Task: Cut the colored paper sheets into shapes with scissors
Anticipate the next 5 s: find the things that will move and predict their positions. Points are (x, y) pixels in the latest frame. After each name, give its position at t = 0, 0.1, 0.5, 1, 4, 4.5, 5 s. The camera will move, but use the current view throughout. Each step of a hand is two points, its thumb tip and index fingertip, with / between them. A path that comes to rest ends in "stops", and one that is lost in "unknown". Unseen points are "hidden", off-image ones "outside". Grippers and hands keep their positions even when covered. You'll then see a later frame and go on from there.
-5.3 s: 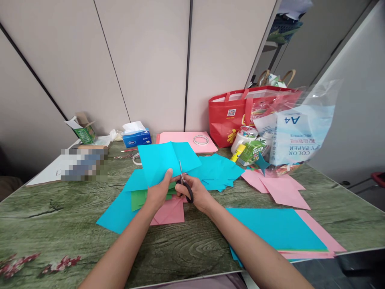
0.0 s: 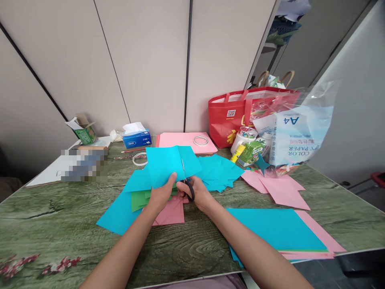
black-handled scissors: (186, 181) (186, 181) (186, 181) (187, 181) hidden hidden (227, 154)
blue paper sheet: (172, 165) (172, 165) (172, 164) (172, 164) (170, 160) (174, 162) (183, 167)

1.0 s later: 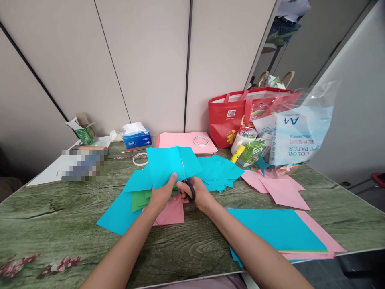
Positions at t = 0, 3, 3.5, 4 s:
black-handled scissors: (187, 181) hidden hidden (227, 154)
blue paper sheet: (172, 165) (170, 160) (174, 162) (183, 167)
left hand: (176, 174)/(174, 178) (175, 171)/(177, 177) (175, 172)/(165, 187) (177, 173)/(180, 176)

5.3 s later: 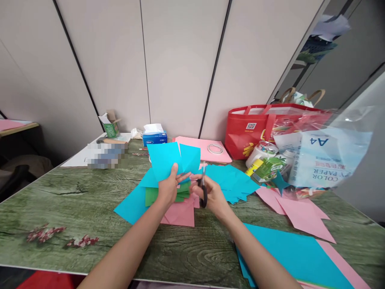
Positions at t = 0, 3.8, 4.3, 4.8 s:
black-handled scissors: (203, 186) (196, 192) stops
left hand: (179, 162)/(179, 164) (188, 171)/(188, 174) unknown
right hand: (192, 190)/(193, 182) (187, 196)/(190, 195) (187, 197)/(186, 190) (186, 197)/(189, 193)

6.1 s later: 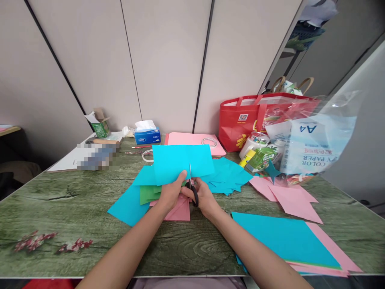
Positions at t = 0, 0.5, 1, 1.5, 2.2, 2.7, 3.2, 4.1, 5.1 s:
black-handled scissors: (192, 185) (192, 186) (192, 186) (192, 186) (194, 184) (194, 184) (196, 184) (210, 176) (230, 171)
right hand: (180, 191)/(186, 182) (180, 189)/(186, 183) (180, 189)/(186, 183) (180, 189)/(187, 184) (183, 186)/(187, 180) (183, 186)/(188, 181) (183, 186)/(190, 189) (204, 170)/(205, 173) (222, 166)/(231, 164)

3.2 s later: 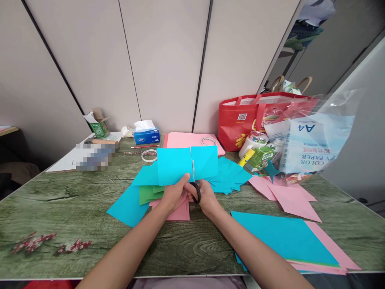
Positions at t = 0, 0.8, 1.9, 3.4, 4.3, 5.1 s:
black-handled scissors: (195, 184) (209, 176) (230, 171) (217, 172) (207, 175) (201, 177)
blue paper sheet: (186, 164) (176, 164) hidden hidden hidden hidden
blue paper sheet: hidden hidden (165, 171) (181, 162) (177, 157) (167, 155)
left hand: (192, 175)/(189, 187) (192, 174)/(193, 181) (163, 176)/(161, 159) (192, 175)/(187, 158) (178, 163)/(171, 181) (176, 161)/(168, 155)
right hand: (182, 186)/(189, 189) (204, 170)/(204, 173) (222, 166)/(230, 163) (207, 166)/(211, 164) (197, 171)/(201, 166) (193, 178)/(191, 173)

